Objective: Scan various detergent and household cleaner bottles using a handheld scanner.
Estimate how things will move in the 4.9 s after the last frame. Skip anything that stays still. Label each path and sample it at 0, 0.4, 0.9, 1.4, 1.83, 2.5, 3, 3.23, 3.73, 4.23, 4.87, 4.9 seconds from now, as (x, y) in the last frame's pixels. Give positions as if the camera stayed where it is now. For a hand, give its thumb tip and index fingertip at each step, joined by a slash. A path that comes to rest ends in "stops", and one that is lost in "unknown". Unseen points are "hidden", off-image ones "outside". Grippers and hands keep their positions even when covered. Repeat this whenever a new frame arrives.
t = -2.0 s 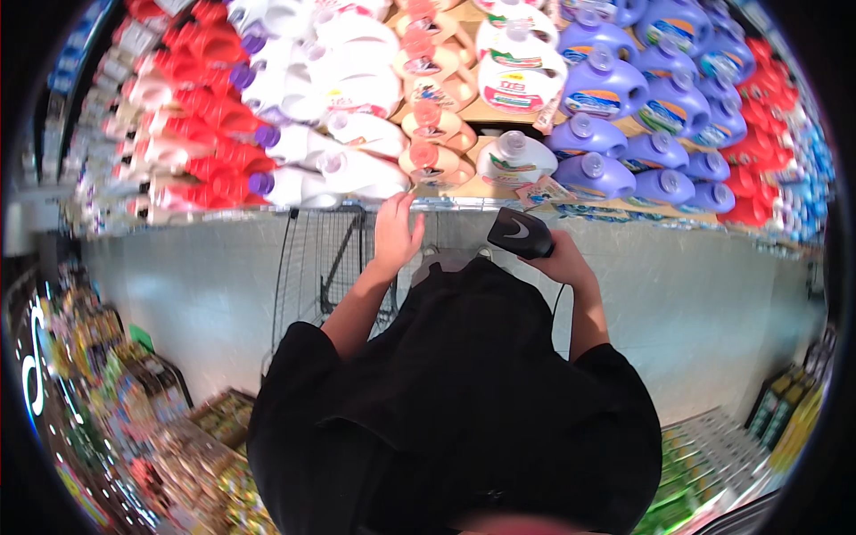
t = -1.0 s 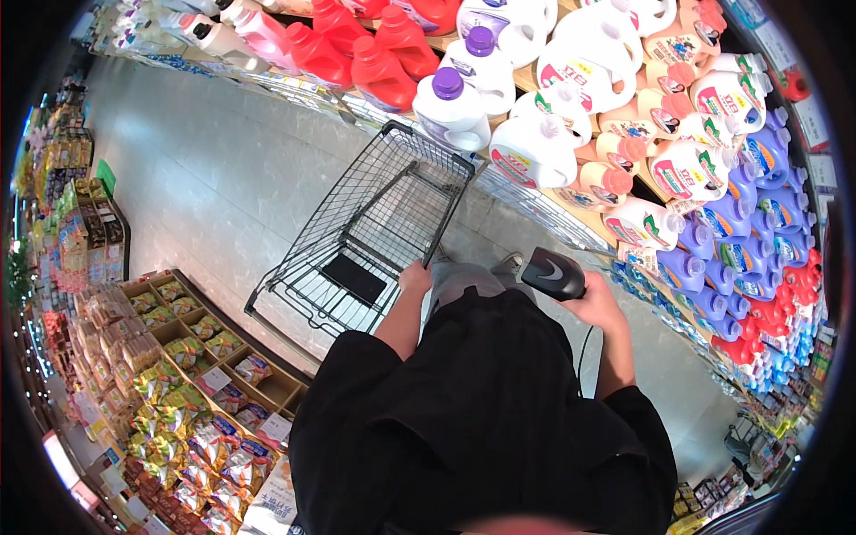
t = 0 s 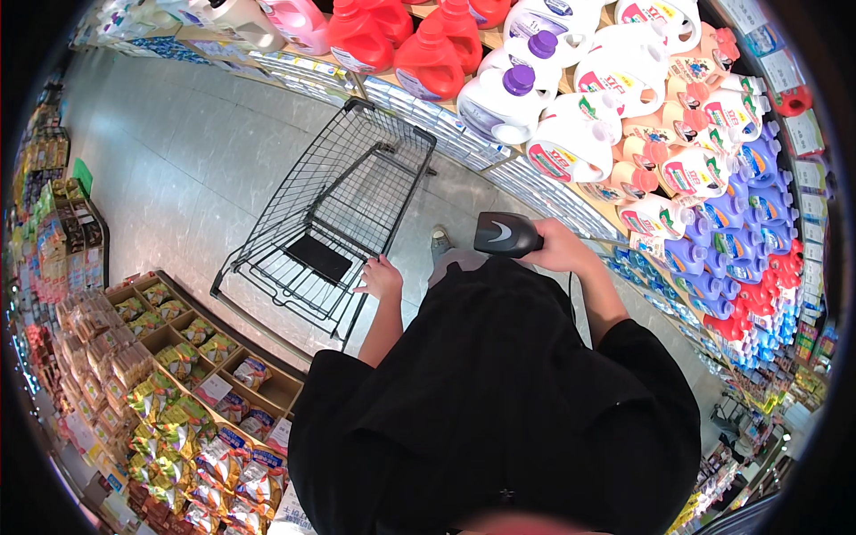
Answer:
black handheld barcode scanner: (507, 235) (483, 222) (467, 168) (442, 131) (371, 123) (381, 120) (408, 123) (419, 123) (439, 134) (433, 129) (454, 107) (458, 105)
black wire shopping cart: (337, 214) (320, 204) (310, 181) (296, 163) (280, 151) (277, 152) stops
red detergent bottle: (361, 40) (361, 40) (361, 40) (361, 40) (361, 40) (361, 40) (361, 40) (361, 40) (360, 35) (343, 43) (328, 11) (331, 9)
left hand: (383, 257)/(375, 264) (364, 247)/(358, 248) (349, 221)/(339, 226) (332, 201)/(325, 207) (316, 193)/(313, 204) (311, 192)/(305, 201) (320, 155)/(315, 155) (355, 81)/(360, 78) (396, 43)/(392, 42) (351, 58)/(350, 56) (277, 68)/(289, 61) (278, 68)/(289, 60)
right hand: (519, 257)/(515, 237) (497, 245)/(491, 226) (490, 189)/(480, 173) (467, 148)/(452, 130) (388, 144)/(380, 123) (390, 146)/(388, 122) (405, 148)/(411, 129) (415, 149)/(420, 128) (431, 161)/(439, 139) (427, 154)/(435, 135) (454, 132)/(458, 113) (459, 130)/(463, 110)

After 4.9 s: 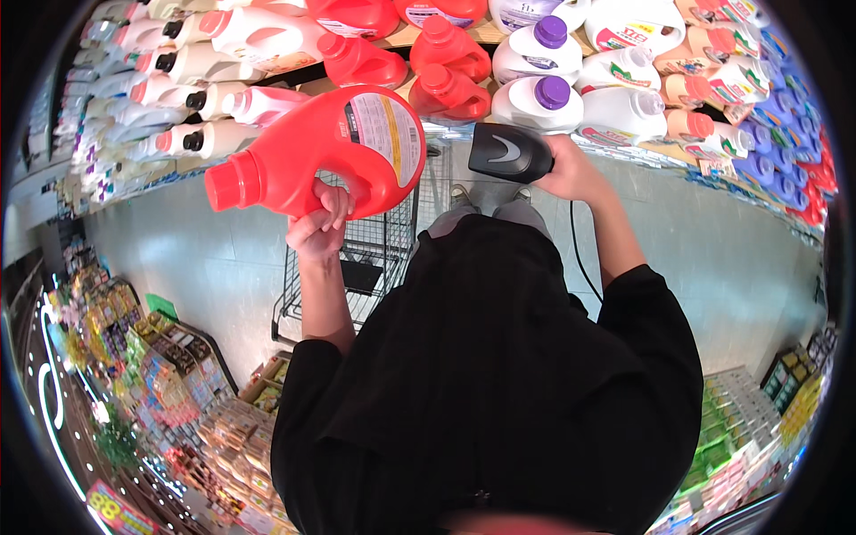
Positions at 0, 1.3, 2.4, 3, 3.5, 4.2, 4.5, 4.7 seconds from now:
black handheld barcode scanner: (510, 154) (473, 229) (459, 232) (438, 225) (510, 203) (587, 198) (585, 185) (573, 181)
red detergent bottle: (334, 152) (358, 228) (390, 237) (374, 244) stops
left hand: (322, 219)/(327, 206) (370, 238)/(367, 236) (410, 262)/(404, 258) (385, 278)/(380, 286) (413, 152)/(429, 140) (471, 85)/(466, 84) (471, 96)/(470, 97) (461, 103)/(459, 106)
right hand: (523, 182)/(516, 156) (483, 252)/(480, 234) (472, 249)/(462, 231) (456, 241)/(452, 223) (521, 230)/(517, 207) (592, 223)/(591, 204) (596, 215)/(594, 194) (583, 207)/(581, 187)

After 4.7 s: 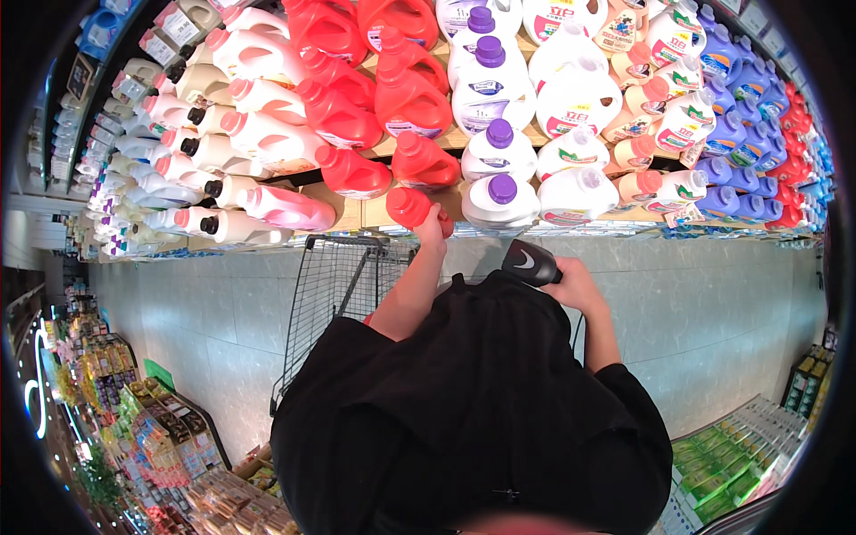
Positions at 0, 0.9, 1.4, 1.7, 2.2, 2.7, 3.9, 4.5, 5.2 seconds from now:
black handheld barcode scanner: (531, 263) (490, 258) (435, 252) (432, 281) (429, 308) (425, 313) (418, 299) (459, 285) (516, 292)
black wire shopping cart: (334, 292) (334, 292) (334, 292) (334, 292) (334, 292) (334, 292) (310, 319) (337, 322) (384, 329)
red detergent bottle: (419, 211) (348, 245) (302, 279) (306, 299) (336, 309) (351, 312) (434, 348) stops
left hand: (438, 206)/(436, 209) (326, 284)/(334, 283) (303, 310)/(305, 309) (315, 310)/(313, 306) (342, 318)/(341, 315) (357, 324)/(354, 318) (371, 341)/(363, 339) (403, 337)/(387, 336) (423, 362)/(406, 349)
right hand: (541, 286)/(539, 268) (497, 278)/(494, 258) (448, 273)/(442, 253) (443, 300)/(438, 284) (440, 323)/(434, 309) (435, 328)/(427, 313) (430, 319)/(425, 300) (474, 304)/(469, 288) (531, 307)/(528, 292)

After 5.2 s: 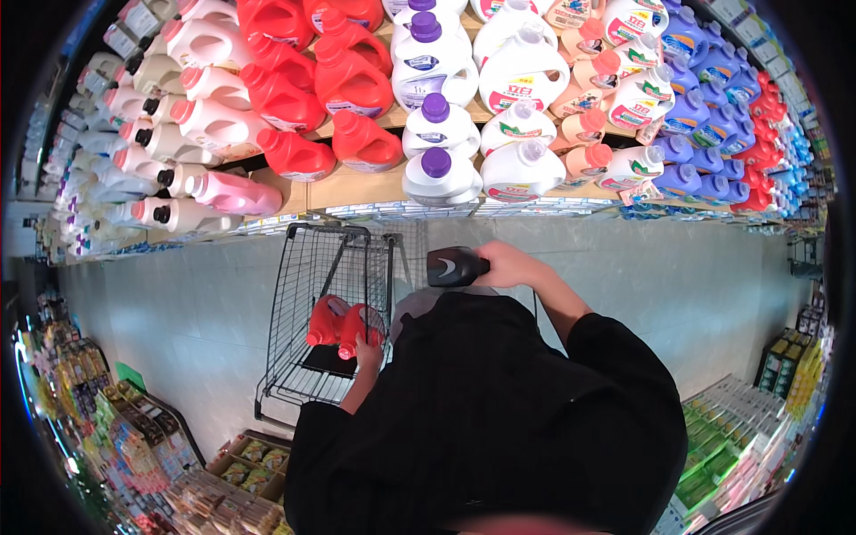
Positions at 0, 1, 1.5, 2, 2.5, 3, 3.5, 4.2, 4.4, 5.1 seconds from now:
black handheld barcode scanner: (456, 267) (482, 327) (548, 291) (581, 279) (572, 306) (593, 296) (635, 259) (662, 241) (671, 241) (672, 236)
black wire shopping cart: (328, 310) (359, 330) (382, 329) (406, 324) (413, 329) (433, 326) (443, 306) stops
peach detergent bottle: (587, 162) (587, 162) (587, 162) (587, 162) (587, 162) (587, 162) (587, 162) (587, 162) (587, 162) (573, 177)
left hand: (375, 344)/(358, 332) (416, 346)/(408, 334) (427, 344)/(425, 341) (447, 342)/(439, 338) (469, 345)/(458, 329) (487, 346)/(481, 321) (490, 332)/(475, 318) (593, 198)/(576, 186) (594, 178)/(582, 172) (575, 179)/(565, 181)
right hand: (472, 282)/(469, 267) (497, 345)/(495, 331) (564, 307)/(554, 289) (596, 297)/(585, 280) (586, 326)/(576, 307) (607, 314)/(600, 298) (646, 278)/(637, 262) (669, 259)/(664, 245) (676, 260)/(673, 246) (676, 255)/(674, 241)

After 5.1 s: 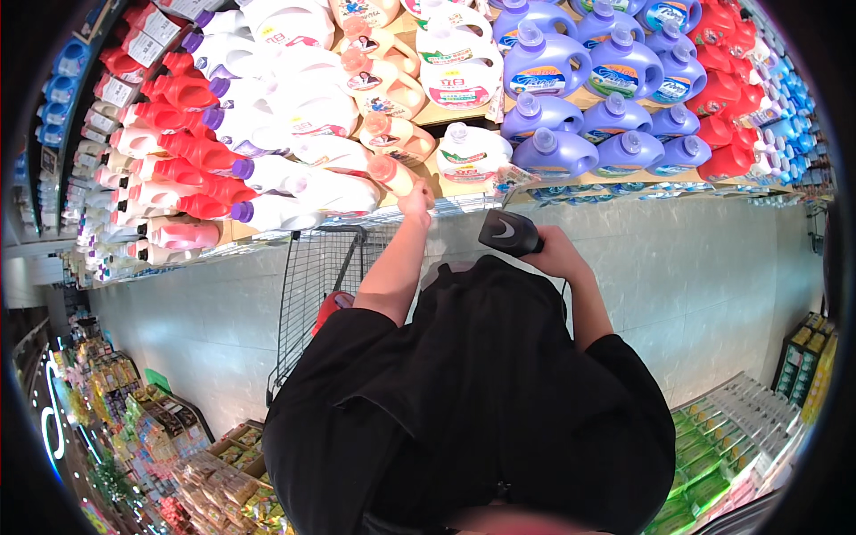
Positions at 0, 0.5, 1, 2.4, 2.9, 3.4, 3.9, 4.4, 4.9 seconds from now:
black handheld barcode scanner: (510, 233) (511, 235) (485, 205) (418, 283) (419, 294) (403, 286) (394, 267) (461, 223) (534, 220)
peach detergent bottle: (403, 182) (400, 210) (351, 216) (349, 260) (375, 271) (376, 280) (361, 291) stops
left hand: (421, 181)/(417, 184) (392, 209)/(386, 216) (327, 252)/(330, 259) (359, 267)/(359, 273) (385, 284)/(381, 285) (390, 291)/(392, 297) (371, 302)/(376, 309) (397, 211)/(403, 203) (426, 139)/(430, 138)
right hand: (519, 258)/(516, 239) (519, 258)/(518, 240) (504, 227)/(495, 207) (427, 301)/(418, 284) (423, 313)/(419, 297) (411, 305)/(404, 290) (407, 282)/(401, 264) (470, 247)/(465, 227) (539, 244)/(536, 226)

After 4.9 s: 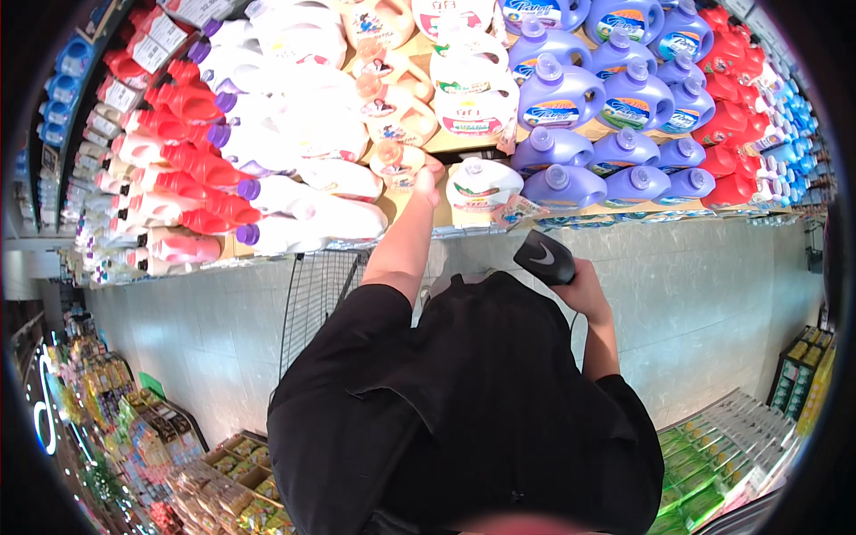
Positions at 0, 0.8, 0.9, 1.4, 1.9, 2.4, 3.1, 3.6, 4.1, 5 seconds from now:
black handheld barcode scanner: (544, 258) (527, 250) (526, 251) (497, 235) (467, 226) (416, 268) (406, 308) (410, 317) (402, 319) (413, 264)
peach detergent bottle: (405, 165) (408, 196) (407, 198) (362, 217) (343, 234) (298, 292) (322, 280) (334, 281) (337, 288) (322, 297)
left hand: (436, 165)/(439, 163) (413, 207)/(409, 206) (410, 209)/(406, 211) (338, 248)/(336, 251) (333, 264)/(329, 259) (307, 308)/(306, 306) (335, 297)/(334, 296) (349, 296)/(347, 295) (350, 303)/(347, 310) (370, 278)/(369, 272)
right hand: (548, 282)/(546, 264) (534, 274)/(531, 255) (533, 274)/(530, 254) (508, 258)/(503, 239) (484, 252)/(479, 231) (432, 285)/(421, 265) (415, 328)/(408, 310) (417, 335)/(414, 320) (409, 335)/(403, 320) (426, 289)/(421, 270)

